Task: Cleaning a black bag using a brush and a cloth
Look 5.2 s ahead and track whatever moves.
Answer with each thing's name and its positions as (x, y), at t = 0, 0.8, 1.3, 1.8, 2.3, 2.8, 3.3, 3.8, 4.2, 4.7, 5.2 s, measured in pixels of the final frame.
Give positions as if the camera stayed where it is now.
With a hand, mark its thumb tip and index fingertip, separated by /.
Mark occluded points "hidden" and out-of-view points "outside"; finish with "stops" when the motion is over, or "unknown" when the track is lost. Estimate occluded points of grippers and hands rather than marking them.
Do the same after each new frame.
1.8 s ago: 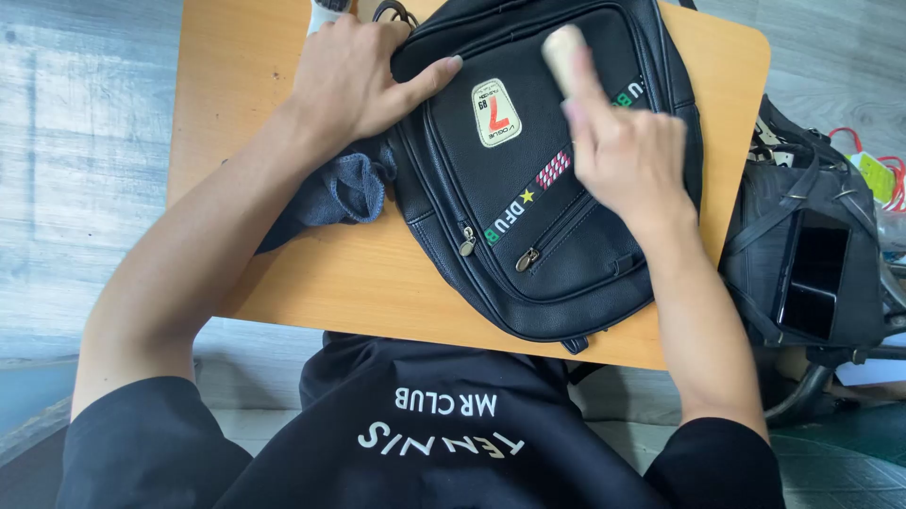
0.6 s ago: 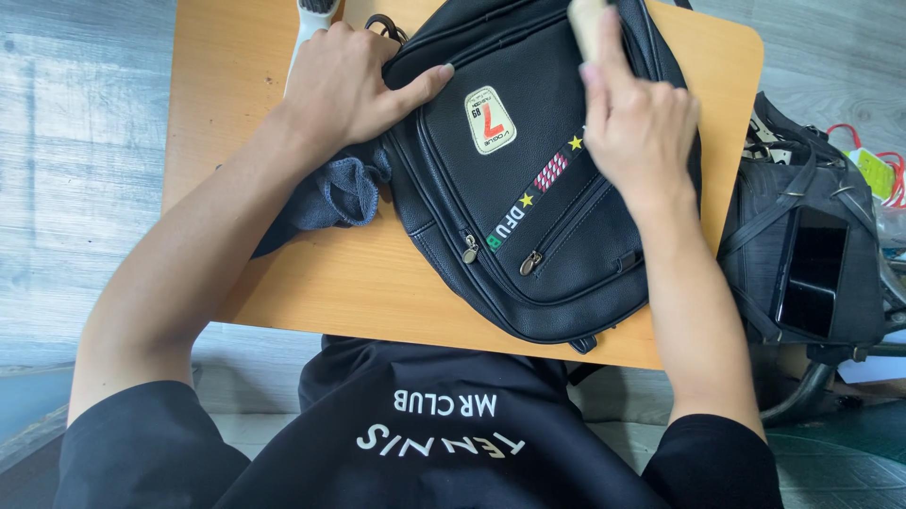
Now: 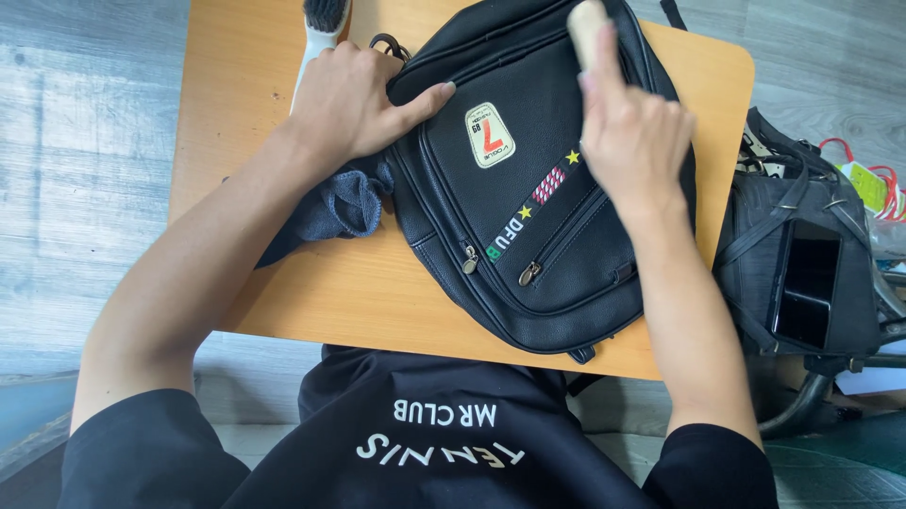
small wooden brush: (604, 73) (547, 110) (564, 96) (574, 91) (535, 126) (580, 91) (551, 111) (544, 121) (555, 111) (542, 126) (553, 117)
right hand: (585, 82)/(607, 24) (538, 128)/(528, 78) (559, 113)/(552, 56) (566, 108)/(566, 53) (532, 136)/(514, 97) (575, 102)/(575, 50) (544, 131)/(535, 77) (543, 131)/(526, 86) (556, 124)/(544, 77) (537, 140)/(522, 97) (553, 128)/(540, 83)

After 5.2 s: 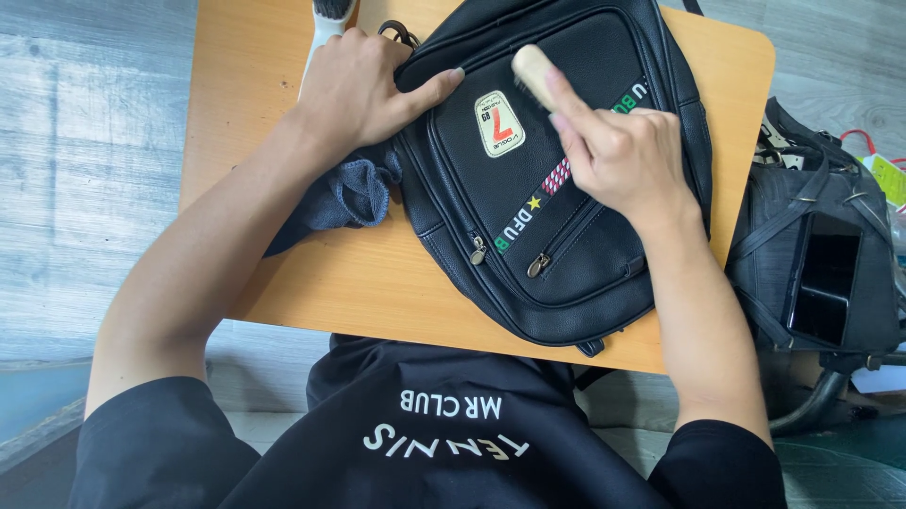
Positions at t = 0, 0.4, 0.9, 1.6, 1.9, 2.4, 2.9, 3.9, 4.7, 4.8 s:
small wooden brush: (563, 105) (571, 98) (558, 110) (543, 125) (547, 124) (594, 78) (613, 77) (495, 159) (516, 142) (503, 161)
left hand: (456, 73)/(382, 91) (459, 73)/(381, 92) (458, 73)/(382, 91) (458, 74)/(383, 91) (451, 60)/(381, 91) (444, 56)/(384, 88) (453, 68)/(389, 102) stops
right hand: (563, 117)/(550, 70) (569, 112)/(559, 66) (557, 122)/(542, 80) (545, 134)/(529, 91) (545, 136)/(528, 98) (590, 95)/(585, 41) (611, 93)/(624, 22) (495, 167)/(469, 136) (516, 148)/(501, 108) (508, 169)/(478, 142)

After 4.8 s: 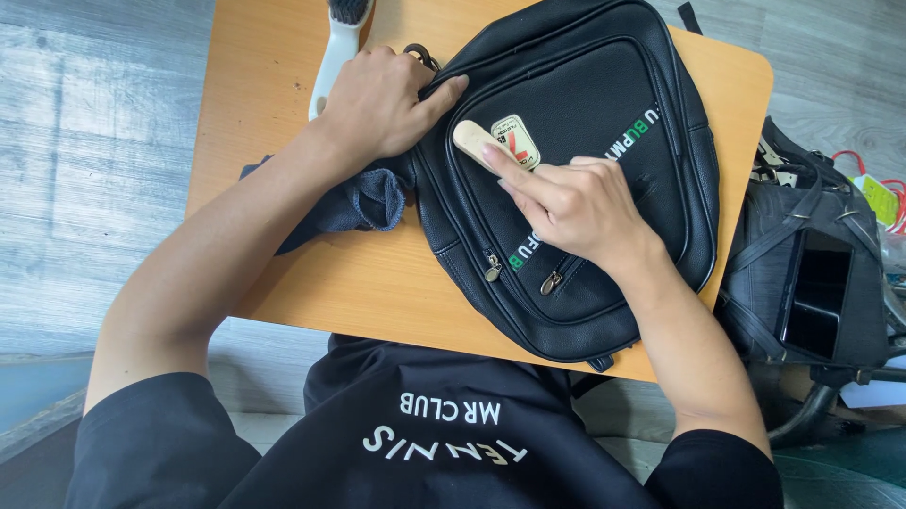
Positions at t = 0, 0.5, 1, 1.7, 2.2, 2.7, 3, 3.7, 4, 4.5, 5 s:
small wooden brush: (512, 168) (539, 146) (531, 159) (511, 156) (516, 159) (515, 188) (519, 185) (519, 215) (521, 220) (517, 230) (522, 224)
right hand: (517, 177)/(489, 149) (547, 155)/(519, 115) (535, 163)/(513, 134) (506, 173)/(493, 126) (519, 172)/(496, 130) (516, 202)/(486, 154) (518, 202)/(489, 147) (519, 227)/(483, 167) (516, 244)/(484, 181) (506, 251)/(487, 183) (516, 243)/(498, 176)

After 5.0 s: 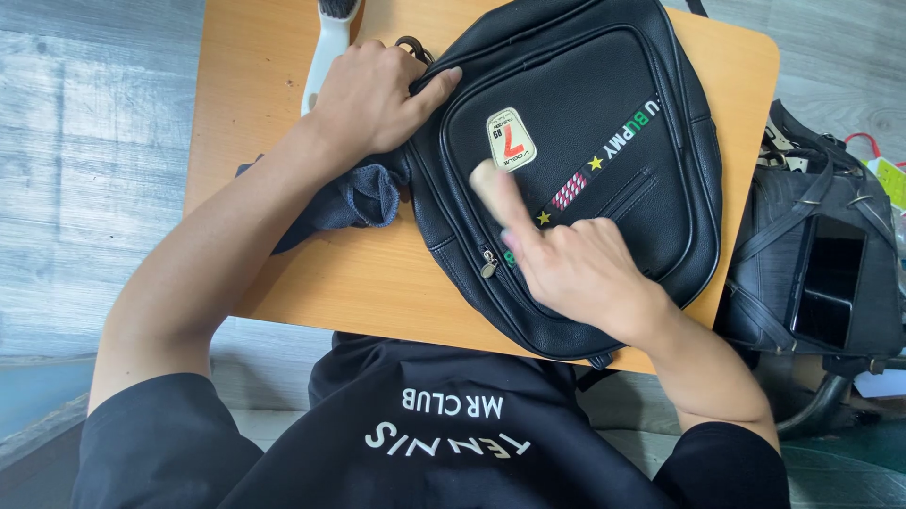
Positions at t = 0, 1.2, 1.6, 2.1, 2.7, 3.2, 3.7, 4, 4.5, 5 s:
small wooden brush: (518, 218) (548, 222) (640, 117) (645, 105) (617, 116) (593, 125) (545, 159) (539, 165) (544, 155) (547, 133)
right hand: (512, 237)/(492, 169) (556, 235)/(532, 174) (626, 136)/(643, 65) (619, 125)/(649, 52) (603, 132)/(615, 63) (576, 146)/(586, 79) (539, 175)/(526, 121) (535, 184)/(515, 129) (542, 179)/(536, 109) (543, 150)/(551, 104)

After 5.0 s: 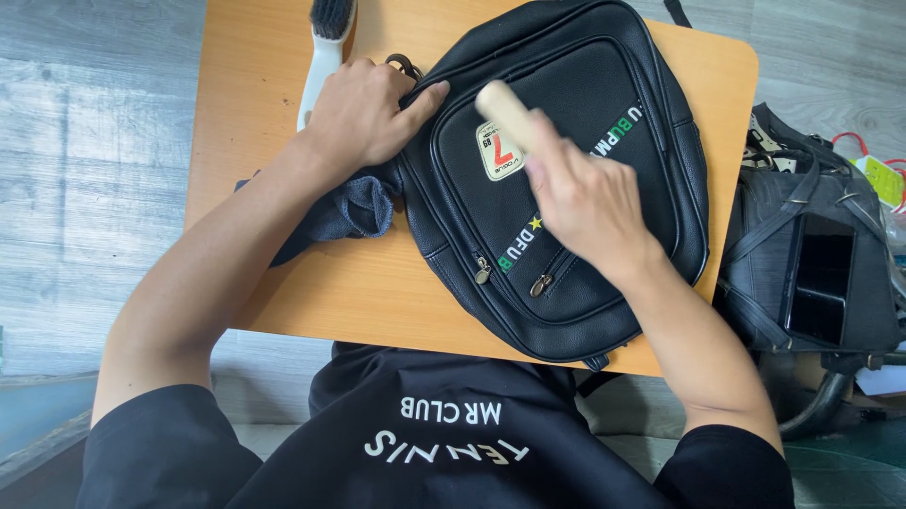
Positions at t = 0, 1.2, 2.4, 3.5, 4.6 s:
small wooden brush: (534, 141) (444, 315) (434, 321) stops
dark blue cloth: (340, 208) (337, 200) (609, 209) (571, 109) (558, 127)
left hand: (444, 84)/(385, 117) (320, 246)/(340, 179) (541, 202)/(610, 179) (460, 121)/(484, 105) (453, 122)/(486, 103)
right hand: (530, 158)/(536, 114) (464, 315)/(417, 299) (589, 184)/(626, 169) (611, 118)/(563, 97) (580, 145)/(539, 133)

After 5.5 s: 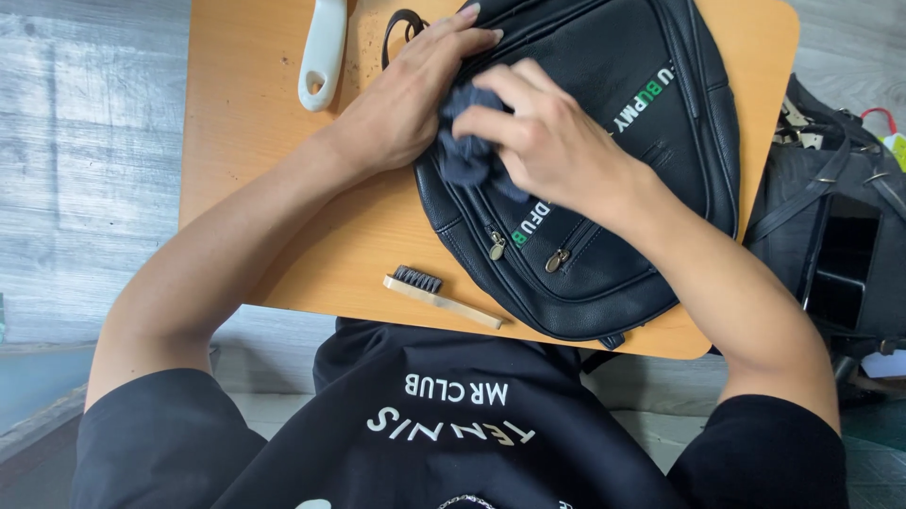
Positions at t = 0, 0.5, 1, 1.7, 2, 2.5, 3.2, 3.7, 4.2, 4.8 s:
dark blue cloth: (478, 139) (486, 132) (598, 54) (528, 120) (609, 36) (596, 50) (526, 176) (557, 123) (549, 115) (545, 91)
left hand: (459, 84)/(489, 39) (482, 104)/(495, 39) (426, 86)/(487, 30) (429, 90)/(490, 29) (428, 85)/(489, 29) (428, 87)/(489, 31) (429, 90)/(490, 32) (434, 86)/(489, 30) stops
right hand: (506, 129)/(462, 132) (501, 104)/(469, 113) (636, 43)/(589, 14) (580, 107)/(527, 89) (650, 40)/(611, 3) (632, 58)/(595, 25) (559, 169)/(513, 153) (594, 121)/(550, 100) (556, 134)/(535, 96) (573, 94)/(534, 59)

